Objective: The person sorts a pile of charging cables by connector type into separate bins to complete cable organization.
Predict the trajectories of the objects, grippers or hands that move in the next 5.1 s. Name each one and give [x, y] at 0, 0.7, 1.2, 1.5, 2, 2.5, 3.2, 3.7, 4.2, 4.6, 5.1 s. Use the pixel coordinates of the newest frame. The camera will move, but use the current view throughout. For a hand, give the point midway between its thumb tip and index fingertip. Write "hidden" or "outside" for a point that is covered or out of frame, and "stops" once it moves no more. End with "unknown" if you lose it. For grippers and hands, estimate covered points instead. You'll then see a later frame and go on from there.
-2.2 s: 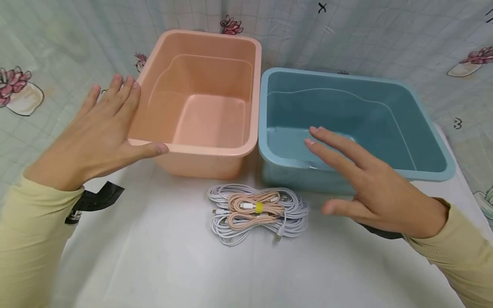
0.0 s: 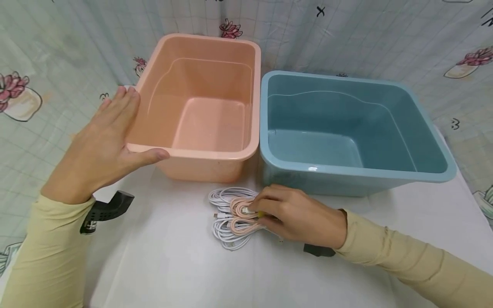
coiled peach cable with yellow tie: [257, 212] [257, 210] [258, 210] [258, 211] [257, 210] [257, 210] [256, 209] [257, 214] [256, 219] [257, 222] [255, 229]
right hand: [254, 217] [253, 213] [256, 212] [256, 211] [255, 209] [252, 213] [250, 215] [251, 219] [251, 222] [252, 222] [251, 230]

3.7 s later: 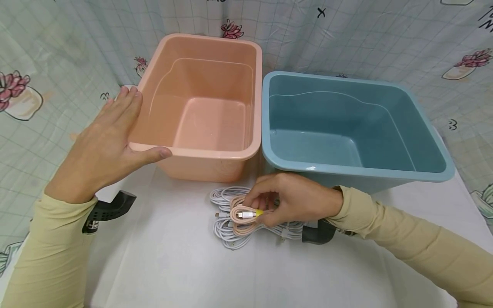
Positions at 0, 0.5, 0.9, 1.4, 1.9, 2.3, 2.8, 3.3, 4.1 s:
coiled peach cable with yellow tie: [258, 213] [257, 218] [258, 220] [257, 228] [258, 240] [262, 225] [254, 173] [241, 130] [212, 83]
right hand: [253, 217] [252, 220] [254, 221] [253, 229] [251, 239] [254, 223] [250, 171] [235, 126] [209, 78]

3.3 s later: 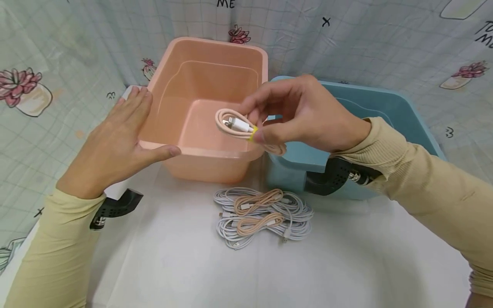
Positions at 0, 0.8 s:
coiled peach cable with yellow tie: [253, 133] [224, 86]
right hand: [247, 129] [221, 82]

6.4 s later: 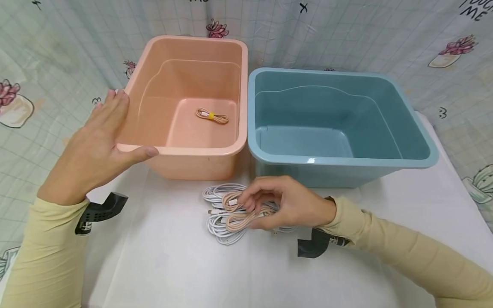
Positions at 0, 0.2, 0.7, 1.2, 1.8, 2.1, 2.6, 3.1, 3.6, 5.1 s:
right hand: [245, 216] [248, 217] [249, 215] [252, 217] [258, 214] [260, 211] [259, 213] [257, 214] [258, 218] [259, 227]

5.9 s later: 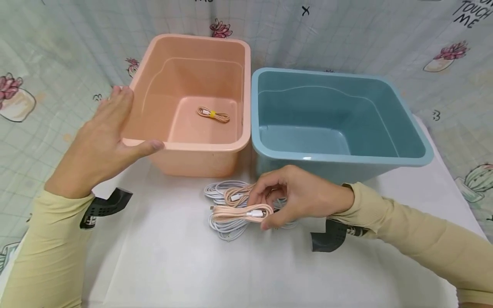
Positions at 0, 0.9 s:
coiled peach cable with white plug: [243, 213] [228, 165]
right hand: [256, 219] [247, 175]

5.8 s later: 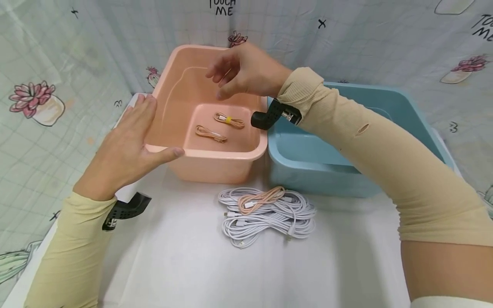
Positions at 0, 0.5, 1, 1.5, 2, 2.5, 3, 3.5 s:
right hand: [210, 87] [212, 98] [212, 137] [227, 177] [239, 206] [248, 217] [255, 206] [260, 204]

